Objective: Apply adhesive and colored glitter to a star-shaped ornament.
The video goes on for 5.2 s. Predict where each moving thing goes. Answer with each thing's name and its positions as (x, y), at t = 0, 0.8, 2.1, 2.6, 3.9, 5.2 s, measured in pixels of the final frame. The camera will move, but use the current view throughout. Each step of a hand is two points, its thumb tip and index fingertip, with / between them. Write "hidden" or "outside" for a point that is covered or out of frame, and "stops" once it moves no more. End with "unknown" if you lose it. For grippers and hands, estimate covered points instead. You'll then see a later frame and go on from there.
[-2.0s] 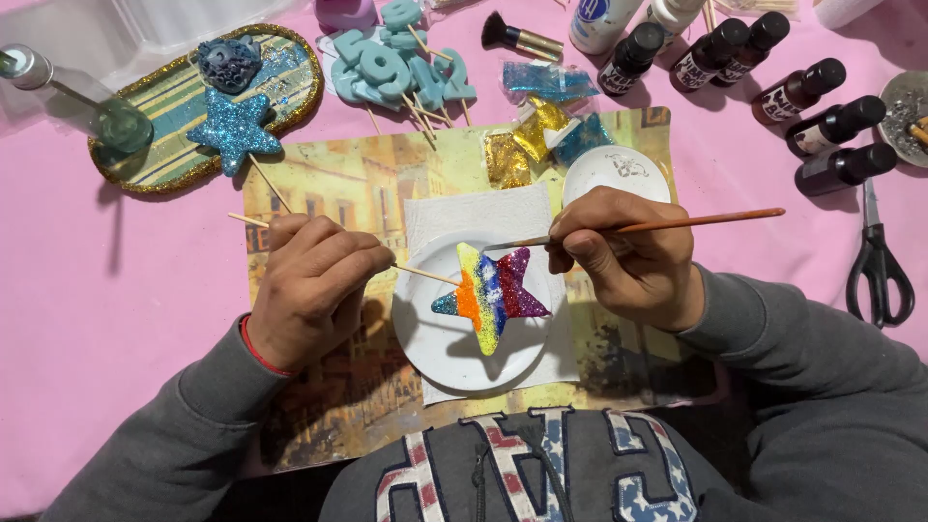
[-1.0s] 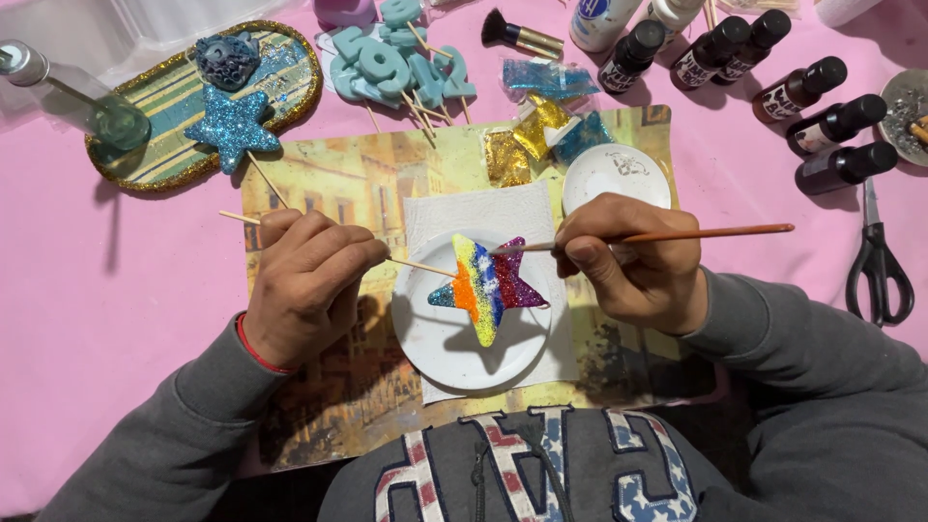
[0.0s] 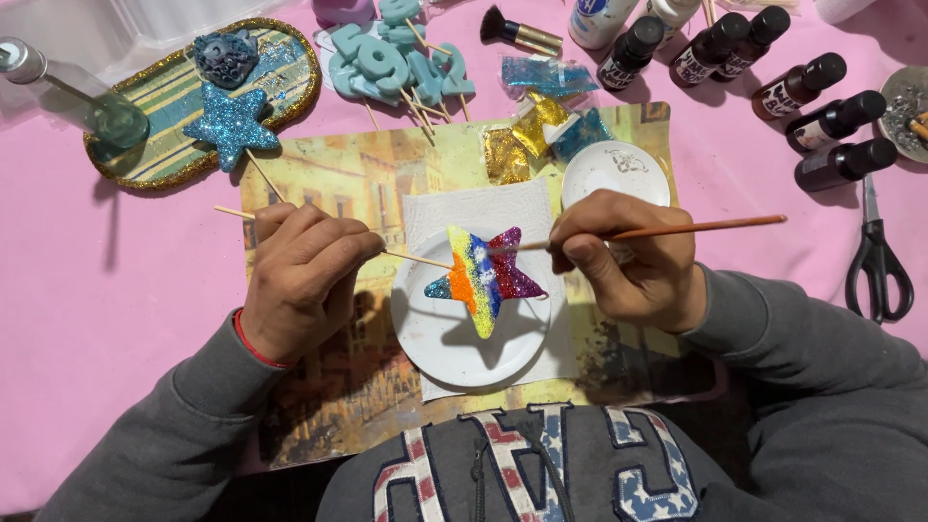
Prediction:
long orange-handled paintbrush: (638, 233) (632, 240) (631, 236) (630, 241) (636, 242) (734, 250)
left hand: (370, 237)/(378, 252) (373, 238)/(378, 251) (373, 236)/(377, 252) (370, 233)/(375, 249) (374, 235)/(375, 251) (374, 266)/(379, 255)
right hand: (568, 234)/(552, 244) (564, 245)/(548, 264) (569, 243)/(558, 266) (568, 255)/(557, 274) (566, 246)/(555, 266) (716, 262)/(683, 239)

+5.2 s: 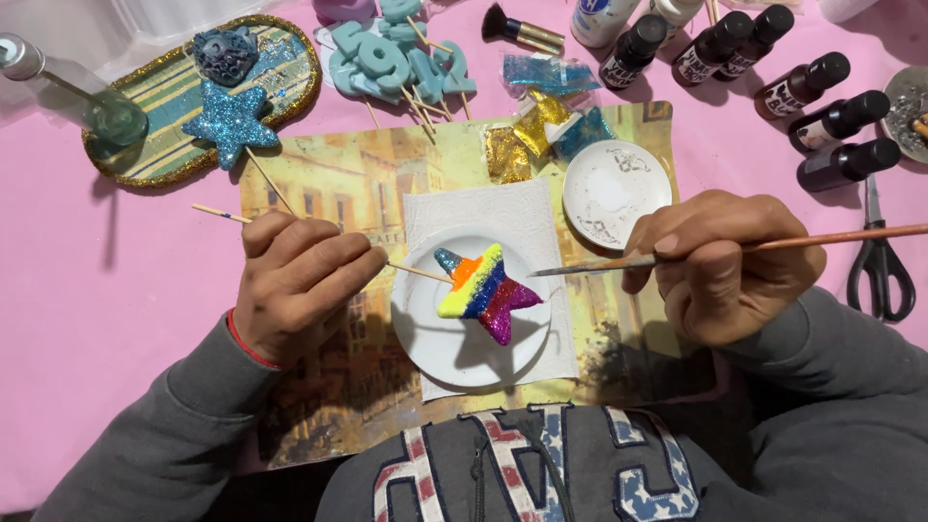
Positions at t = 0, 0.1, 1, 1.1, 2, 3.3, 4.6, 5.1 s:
rainbow glitter star on a stick: (483, 291) (483, 287) (480, 257) (485, 250) (498, 218) (506, 247) stops
long orange-handled paintbrush: (737, 251) (735, 253) (787, 127) (783, 124) (734, 111) (676, 201) (646, 291) (645, 310)
left hand: (374, 267)/(379, 255) (371, 263)/(378, 251) (362, 248)/(369, 240) (359, 246)/(367, 238) (378, 271)/(396, 248) (385, 281)/(407, 261) stops
right hand: (719, 263)/(685, 240) (712, 268)/(679, 244) (756, 111)/(749, 124) (722, 121)/(718, 142) (738, 83)/(725, 128) (623, 212)/(603, 217) (578, 288)/(578, 282) (573, 309)/(573, 296)

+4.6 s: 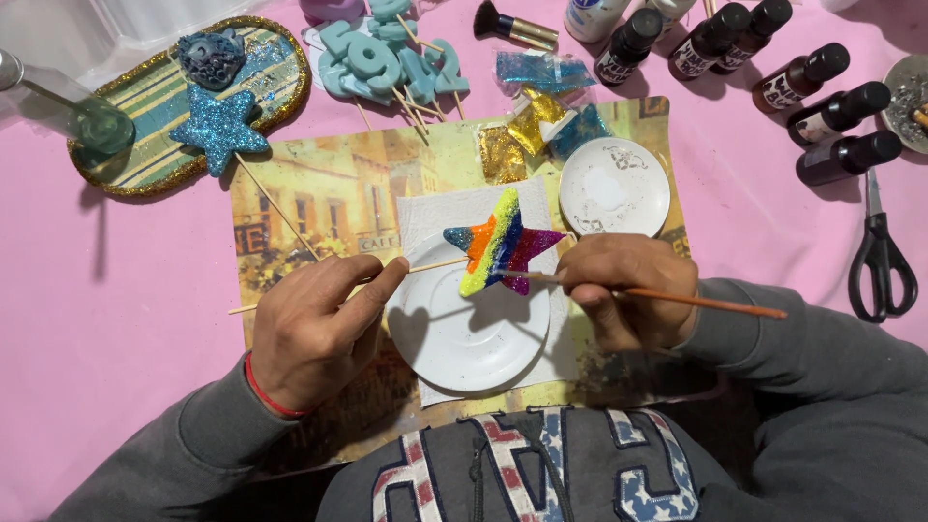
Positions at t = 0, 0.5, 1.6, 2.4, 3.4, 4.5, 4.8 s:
long orange-handled paintbrush: (638, 291) (638, 311) (635, 313) (638, 317) (662, 283) (692, 239) (769, 149)
right hand: (571, 290)/(571, 284) (566, 311)/(566, 298) (570, 308)/(568, 295) (574, 310)/(569, 298) (586, 271)/(590, 256) (620, 225)/(612, 215) (695, 138)/(680, 161)

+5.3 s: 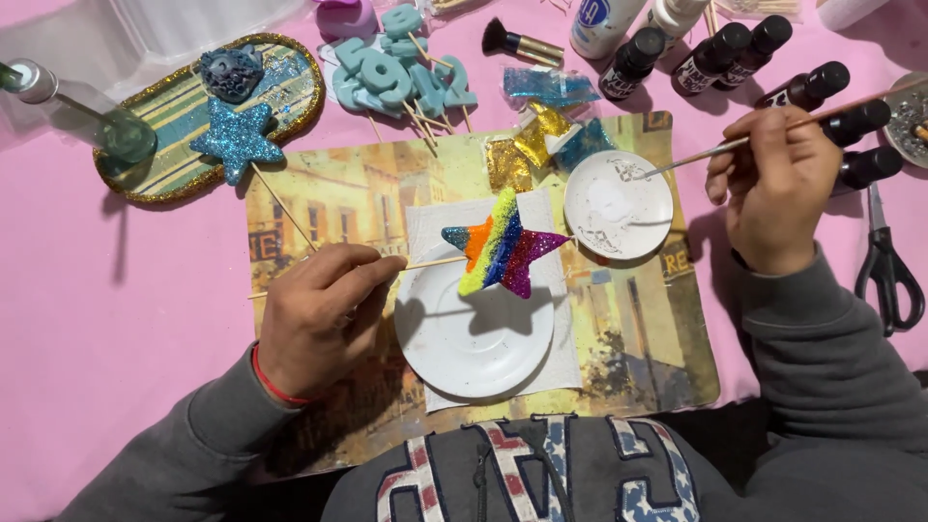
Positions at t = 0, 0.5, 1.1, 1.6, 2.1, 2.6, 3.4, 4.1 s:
rainbow glitter star on a stick: (499, 244) (509, 258) (513, 265) (513, 263) (509, 293) (503, 298) (502, 296) (489, 318)
long orange-handled paintbrush: (786, 126) (746, 156) (726, 212) (726, 206) (736, 182) (722, 235) (706, 212) (704, 261)
left hand: (381, 284)/(396, 262) (396, 287)/(409, 268) (391, 295)/(410, 273) (391, 294)/(409, 272) (379, 308)/(407, 281) (382, 301)/(405, 280) (371, 304)/(404, 280) (378, 303)/(401, 291)
right hand: (768, 108)/(738, 132) (765, 124)/(725, 161) (667, 222)/(645, 215) (670, 212)/(649, 209) (720, 191)/(675, 194) (686, 247)/(647, 241) (682, 220)/(645, 223) (681, 274)/(653, 256)

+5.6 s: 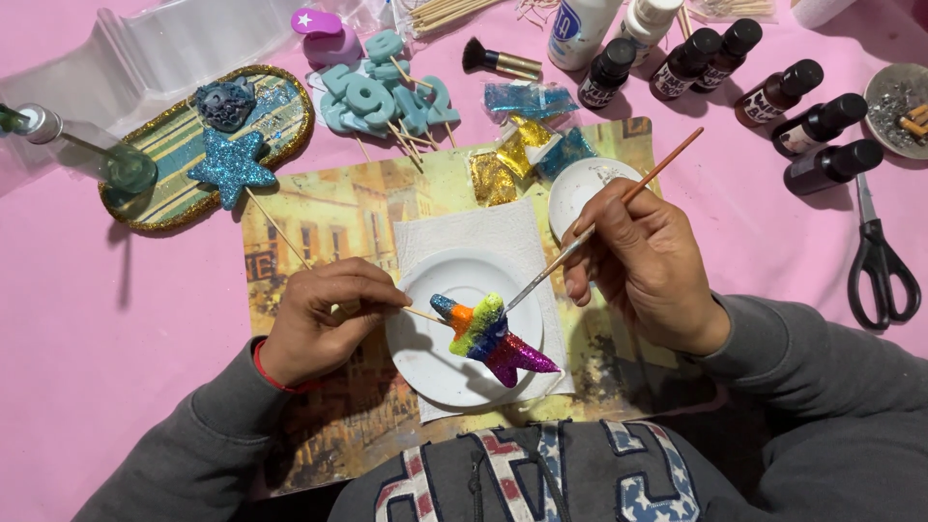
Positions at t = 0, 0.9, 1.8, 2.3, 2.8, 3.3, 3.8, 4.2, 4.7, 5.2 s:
rainbow glitter star on a stick: (487, 336) (488, 333) (494, 323) (492, 303) (484, 286) (483, 284) (475, 270) (473, 268) (480, 277) (481, 281)
long orange-handled paintbrush: (603, 219) (643, 235) (697, 271) (694, 222) (600, 187) (639, 203) (647, 152) (701, 125) (671, 139) (613, 242)
left hand: (378, 319)/(401, 307) (383, 319)/(400, 308) (384, 319)/(401, 308) (370, 318)/(391, 298) (373, 310)/(385, 292) (371, 294)/(385, 295) (365, 301)/(379, 285) (364, 300)/(377, 284) (376, 311)/(386, 288) (378, 313)/(390, 292)
right hand: (614, 203)/(586, 225) (640, 226)/(622, 243) (631, 288)/(617, 271) (662, 235)/(634, 222) (589, 194)/(568, 206) (588, 219)/(572, 225) (621, 165)/(622, 171) (669, 124)/(667, 145) (663, 130)/(648, 155) (550, 262)/(546, 259)

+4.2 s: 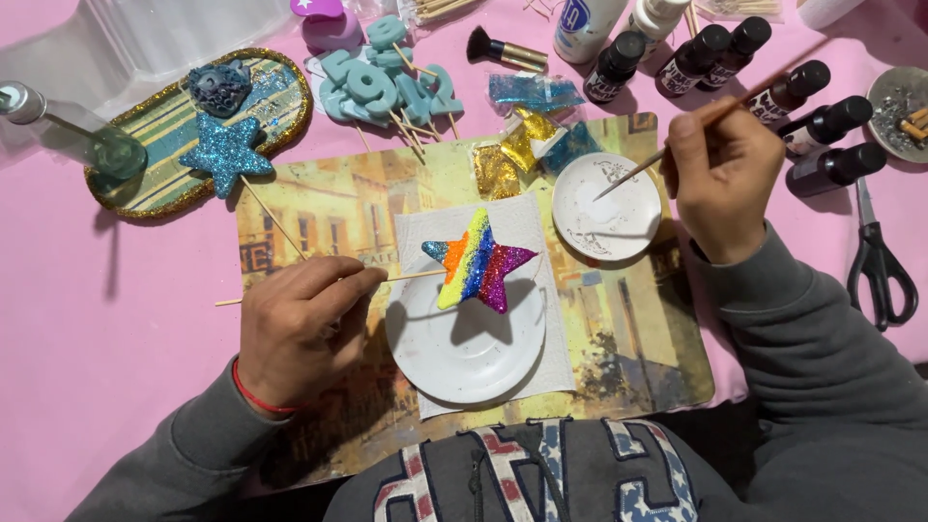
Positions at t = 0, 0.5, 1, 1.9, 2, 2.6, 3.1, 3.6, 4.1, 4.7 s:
long orange-handled paintbrush: (710, 120) (681, 135) (622, 238) (600, 296) (602, 282) (616, 254) (619, 255) (611, 260) (617, 271) (606, 299)
left hand: (363, 292)/(377, 275) (375, 303)/(386, 279) (377, 305)/(390, 284) (375, 304)/(388, 286) (376, 304)/(389, 285) (376, 309)/(389, 288) (373, 306)/(386, 288) (371, 308)/(386, 287) (369, 307)/(384, 285) (367, 293)/(380, 277)
right hand: (678, 119)/(675, 140) (674, 124)/(657, 150) (558, 257)/(553, 254) (543, 296)/(544, 287) (545, 282)/(543, 287) (556, 250)/(557, 247) (557, 256)/(556, 251) (553, 259)/(554, 257) (552, 276)/(551, 264) (546, 301)/(544, 289)

